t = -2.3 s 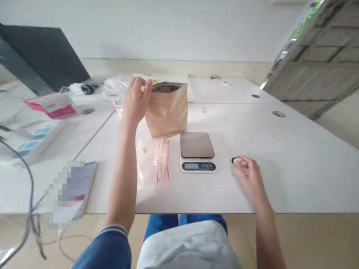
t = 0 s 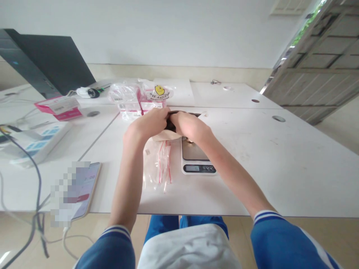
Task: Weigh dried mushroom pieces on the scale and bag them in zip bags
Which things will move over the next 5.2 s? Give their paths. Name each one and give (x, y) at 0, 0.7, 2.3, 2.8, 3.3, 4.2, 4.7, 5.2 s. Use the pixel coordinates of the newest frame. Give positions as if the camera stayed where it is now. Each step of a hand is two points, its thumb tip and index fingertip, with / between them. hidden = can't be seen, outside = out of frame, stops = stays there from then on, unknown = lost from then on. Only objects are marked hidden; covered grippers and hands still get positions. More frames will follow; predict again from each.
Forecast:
brown kraft paper pouch: (168, 129) (173, 123) hidden (170, 131) (171, 130) (171, 114) (168, 112) (168, 112)
tan dried mushroom pieces: hidden (208, 139) (202, 149) stops
brown dried mushroom clump: hidden hidden hidden hidden hidden (208, 137) (198, 140) (180, 149)
left hand: (162, 118)/(169, 120) (161, 113)/(167, 111) unknown
right hand: (174, 124)/(171, 129) (208, 141)/(206, 138) (177, 135)/(172, 134) (180, 134)/(170, 136) unknown

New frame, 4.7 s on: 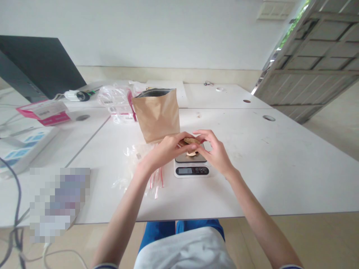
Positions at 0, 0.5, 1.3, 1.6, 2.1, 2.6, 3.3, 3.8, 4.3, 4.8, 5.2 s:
clear zip bag with red seal: (140, 166) (140, 166) (140, 166) (140, 166) (140, 166) (138, 165) (162, 160) (161, 152) (157, 153) (160, 155) (162, 153)
tan dried mushroom pieces: (191, 153) (191, 153) (191, 153) (191, 153) (191, 153) (191, 153) (191, 153) hidden hidden hidden (199, 150)
brown dried mushroom clump: (189, 142) (172, 153) (183, 153) (182, 153) (182, 153) (182, 153) (183, 153) (183, 154) (186, 153) (167, 153) (162, 159)
left hand: (197, 145)/(197, 141) (176, 157)/(178, 149) (184, 160)/(186, 154) (156, 163)/(157, 157) (149, 168)/(147, 163) (140, 168)/(142, 166) (143, 160)/(137, 162) (145, 144)/(143, 144) (142, 143)/(140, 146) (146, 142)/(143, 146) (148, 145)/(145, 149)
right hand: (193, 145)/(192, 136) (193, 158)/(189, 146) (206, 155)/(200, 146) (228, 167)/(225, 160) (229, 169)/(223, 166) (227, 169)/(221, 166) (192, 159)/(194, 164) (184, 158)/(179, 146) (184, 159)/(180, 151) (182, 148)/(176, 136) (195, 152)/(193, 147)

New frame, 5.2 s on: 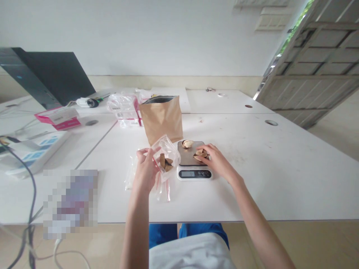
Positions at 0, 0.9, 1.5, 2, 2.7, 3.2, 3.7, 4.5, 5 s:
clear zip bag with red seal: (166, 155) (170, 154) (171, 155) (169, 155) (188, 165) (188, 173) (188, 176) (191, 181) (191, 184)
round pale dried mushroom piece: (187, 144) (187, 144) (178, 139) (173, 149) (179, 163) (178, 169) (181, 173) hidden hidden
tan dried mushroom pieces: (201, 154) (168, 155) (169, 155) hidden hidden hidden hidden hidden hidden
left hand: (153, 148)/(150, 151) (158, 145)/(153, 151) (157, 147)/(153, 152) (157, 153)/(160, 152) (166, 156)/(169, 157) (163, 162)/(166, 163) (162, 164)/(169, 171) (165, 167)/(167, 171) (173, 170)/(171, 173)
right hand: (198, 155)/(196, 151) (188, 135)/(180, 130) (176, 147)/(177, 136) (182, 165)/(184, 148) (202, 157)/(199, 155) (210, 158)/(201, 163) (208, 160)/(203, 166) (216, 164)/(209, 172) (212, 167)/(205, 171)

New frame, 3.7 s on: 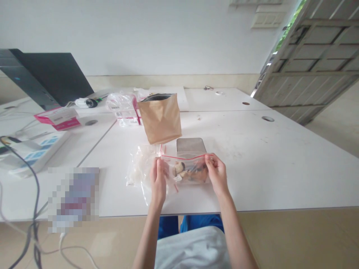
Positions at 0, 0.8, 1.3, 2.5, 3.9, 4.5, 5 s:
clear zip bag with red seal: (187, 170) (189, 174) (189, 176) (186, 176) (187, 179) stops
left hand: (161, 158)/(168, 166) (164, 162)/(166, 166) (172, 165)/(170, 167) (172, 167)/(172, 170) (174, 170)/(175, 168) (180, 173)/(180, 172) (179, 172)/(179, 171)
right hand: (205, 154)/(201, 161) (213, 158)/(207, 165) (210, 160)/(203, 166) (202, 168)/(199, 168) (199, 171)/(197, 172) (198, 173)/(194, 168) (195, 171)/(194, 170)

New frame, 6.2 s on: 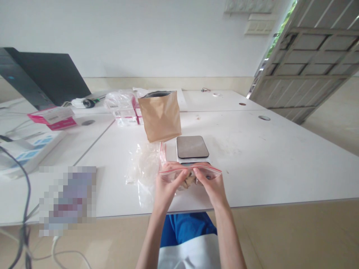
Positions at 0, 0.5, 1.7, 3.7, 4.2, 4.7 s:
brown kraft paper pouch: (160, 116) (160, 116) (163, 117) (167, 135) (166, 134) (170, 135)
clear zip bag with red seal: (190, 178) (191, 179) (238, 147) (239, 140) stops
small pointed dried mushroom piece: hidden hidden hidden hidden (174, 134) (190, 140)
left hand: (188, 170)/(188, 170) (190, 170)/(183, 181) (153, 93)/(152, 89) (159, 131)/(167, 128) (158, 129)/(167, 127) unknown
right hand: (193, 169)/(191, 169) (193, 168)/(192, 170) (236, 151)/(241, 142) (175, 137)/(166, 132) (179, 134)/(177, 138) (196, 144)/(196, 143)

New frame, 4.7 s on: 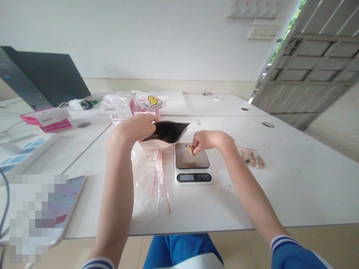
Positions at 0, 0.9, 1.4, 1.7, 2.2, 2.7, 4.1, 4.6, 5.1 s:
brown kraft paper pouch: (168, 142) (176, 144) (169, 144) (167, 142) (166, 131) (164, 126) stops
dark brown dried mushroom cluster: hidden hidden hidden hidden (192, 128) (199, 152) (196, 154) stops
brown dried mushroom piece: hidden hidden hidden hidden hidden hidden (184, 136) (185, 144) (190, 135)
right hand: (196, 154)/(196, 152) (169, 147)/(166, 148) (176, 148)/(169, 154) (175, 148)/(171, 148) (199, 135)/(197, 131) (198, 155)/(197, 151) (177, 135)/(181, 136) (180, 140)/(182, 141) (187, 131)/(183, 133)

